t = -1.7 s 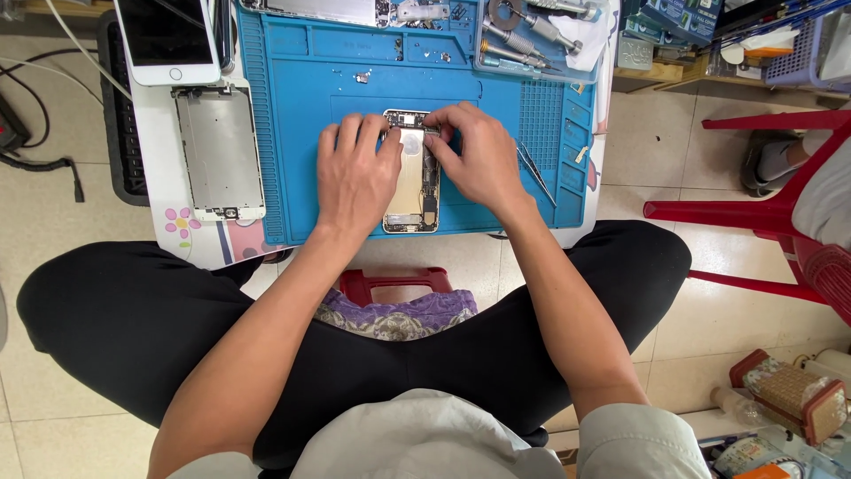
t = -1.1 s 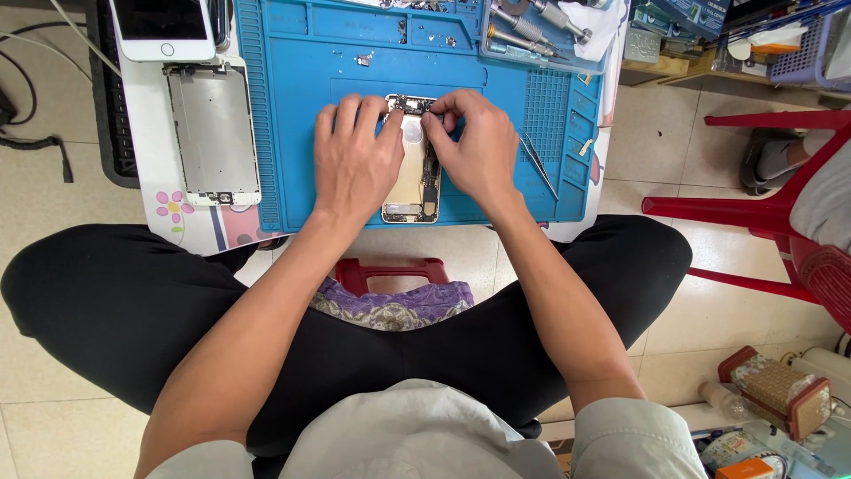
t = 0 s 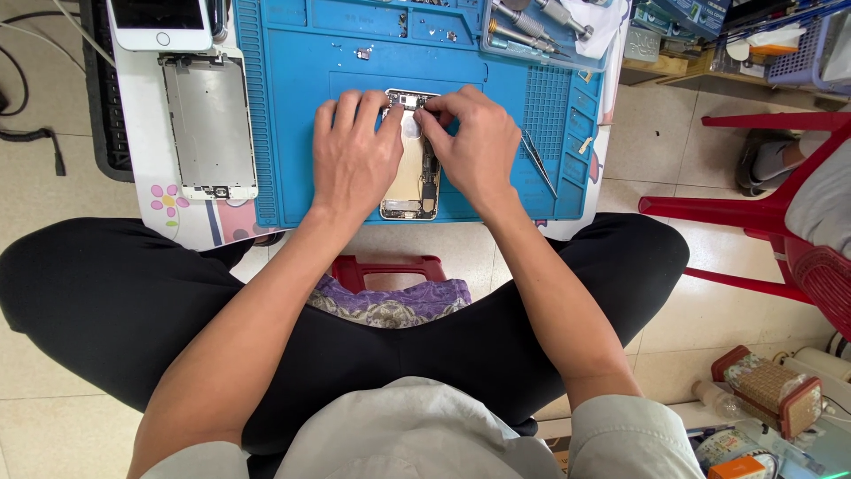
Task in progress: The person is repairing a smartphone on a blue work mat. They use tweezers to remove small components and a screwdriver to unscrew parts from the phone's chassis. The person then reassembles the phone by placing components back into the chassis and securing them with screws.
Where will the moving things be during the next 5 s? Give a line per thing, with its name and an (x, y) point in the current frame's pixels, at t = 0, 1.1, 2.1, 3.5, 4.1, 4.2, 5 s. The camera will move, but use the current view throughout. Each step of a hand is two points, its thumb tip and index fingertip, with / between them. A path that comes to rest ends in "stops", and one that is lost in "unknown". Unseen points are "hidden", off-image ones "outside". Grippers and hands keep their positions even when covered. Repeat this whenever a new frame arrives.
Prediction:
gold open phone chassis: (411, 154) (411, 154) (411, 154) (398, 144) (383, 128) (385, 127) (380, 134)
left hand: (393, 113)/(399, 106) (397, 123)/(402, 105) (395, 140)/(403, 103) (398, 105)/(387, 67) (418, 138)/(401, 127) (417, 140)/(402, 136) (417, 136)/(407, 130)
right hand: (423, 110)/(426, 112) (425, 104)/(421, 103) (426, 109)/(420, 100) (418, 192)/(424, 185) (431, 160)/(422, 179) (432, 158)/(425, 176) (429, 157)/(418, 168)

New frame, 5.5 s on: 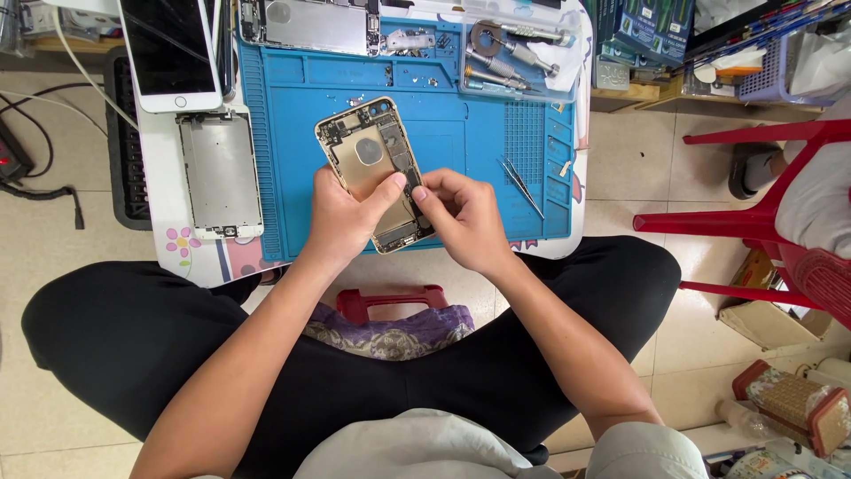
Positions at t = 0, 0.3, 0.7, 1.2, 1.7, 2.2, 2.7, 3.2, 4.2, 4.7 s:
gold open phone chassis: (376, 174) (384, 179) (380, 180) (378, 185) (378, 184) (379, 185) (380, 182) (379, 176) (387, 189) (387, 188)
left hand: (409, 173)/(397, 166) (406, 179)/(399, 177) (410, 181)/(402, 173) (410, 182)/(384, 179) (409, 183)/(397, 174) (412, 187)/(397, 168) (412, 186)/(402, 172) (409, 179)/(393, 162) (402, 189)/(396, 178) (406, 196)/(405, 182)
right hand: (421, 186)/(410, 196) (424, 185)/(412, 200) (422, 188)/(411, 204) (419, 190)/(409, 207) (419, 192)/(416, 214) (419, 192)/(416, 216) (419, 192)/(417, 214) (432, 186)/(430, 181) (415, 209)/(418, 210) (410, 204)/(417, 204)

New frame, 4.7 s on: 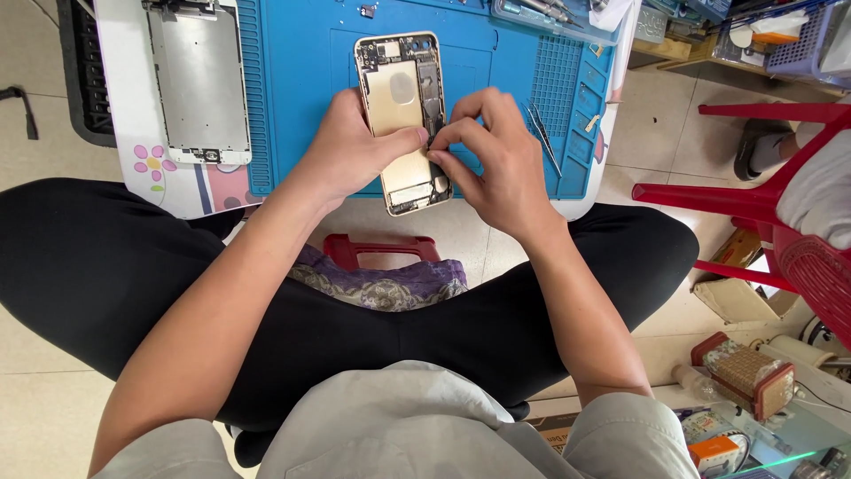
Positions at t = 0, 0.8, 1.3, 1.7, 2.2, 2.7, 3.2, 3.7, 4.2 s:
gold open phone chassis: (404, 124) (417, 107) (414, 110) (409, 105) (413, 110) (411, 113) (412, 118) (412, 117) (415, 112)
left hand: (424, 136)/(423, 119) (443, 149)/(419, 81) (440, 151)/(420, 114) (435, 150)/(405, 106) (435, 150)/(427, 104) (436, 154)/(428, 116) (428, 165)/(423, 128) (432, 158)/(423, 129) (434, 159)/(431, 125)
right hand: (431, 145)/(439, 145) (442, 136)/(448, 142) (439, 140)/(443, 143) (451, 137)/(465, 101) (437, 143)/(466, 103) (437, 141)/(466, 101) (435, 147)/(466, 101) (433, 149)/(466, 102) (434, 148)/(475, 106)

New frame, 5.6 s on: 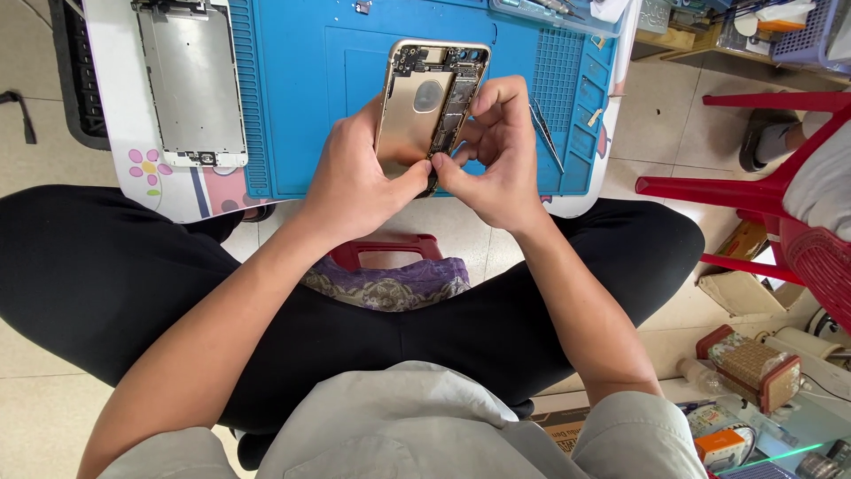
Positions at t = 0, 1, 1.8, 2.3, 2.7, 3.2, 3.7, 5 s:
gold open phone chassis: (425, 117) (425, 118) (423, 120) (422, 123) (423, 125) (420, 121) (422, 127) (404, 109)
left hand: (431, 159)/(426, 126) (429, 158)/(426, 126) (423, 164)/(426, 126) (420, 163)/(424, 126) (420, 165)/(427, 120) (420, 158)/(417, 134) (422, 161)/(417, 146) (431, 146)/(428, 126)

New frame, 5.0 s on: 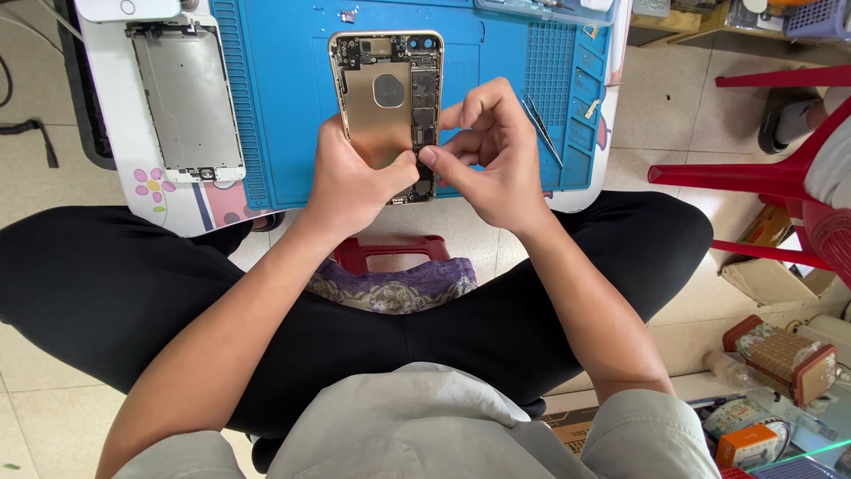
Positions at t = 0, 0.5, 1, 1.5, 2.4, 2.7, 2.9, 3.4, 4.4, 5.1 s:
gold open phone chassis: (390, 117) (386, 115) (364, 87) (384, 122) (363, 105) (361, 114) (364, 111) (396, 122) (389, 107) (397, 111)
left hand: (419, 151)/(415, 133) (418, 151)/(414, 135) (410, 122)/(388, 96) (414, 138)/(382, 102) (401, 112)/(376, 95) (399, 119)/(378, 99) (401, 114)/(380, 95) (422, 125)/(403, 107) (428, 114)/(414, 92) (428, 117)/(416, 90)
right hand: (425, 154)/(471, 130) (427, 141)/(467, 118) (503, 92)/(546, 28) (619, 61)/(619, 55) (591, 33)/(598, 29) (588, 38)/(586, 38) (590, 36)/(587, 37) (602, 34)/(604, 38) (455, 105)/(450, 83) (452, 108)/(450, 86)

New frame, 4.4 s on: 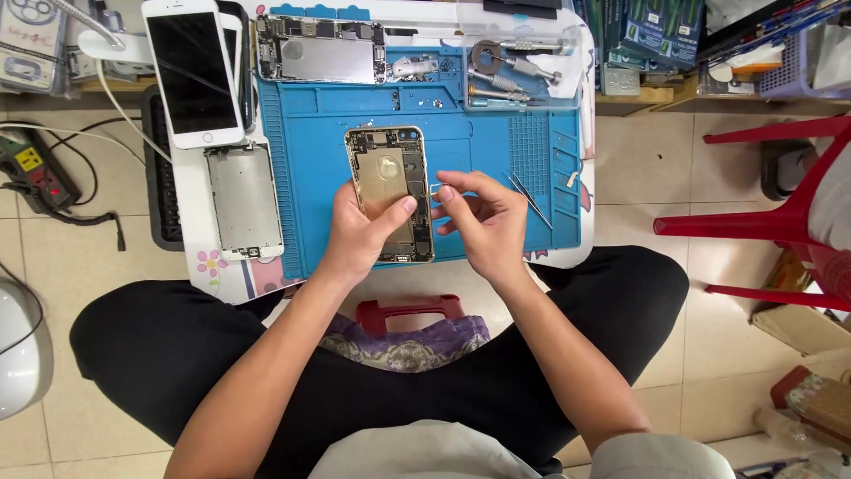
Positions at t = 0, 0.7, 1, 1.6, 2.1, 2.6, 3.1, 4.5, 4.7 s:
gold open phone chassis: (391, 194) (398, 196) (393, 193) (390, 194) (391, 194) (380, 188) (386, 179) (398, 217) (402, 227)
left hand: (421, 198)/(410, 181) (423, 199)/(412, 179) (422, 199)/(410, 179) (421, 197)/(407, 180) (419, 197)/(408, 183) (406, 192)/(394, 173) (409, 186)/(396, 168) (399, 212)/(374, 174) (377, 198)/(363, 149)
right hand: (443, 189)/(438, 174) (441, 191)/(438, 176) (443, 191)/(441, 176) (438, 195)/(435, 182) (435, 193)/(442, 172) (423, 204)/(419, 178) (493, 169)/(559, 108) (413, 257)/(427, 192) (423, 262)/(421, 198)

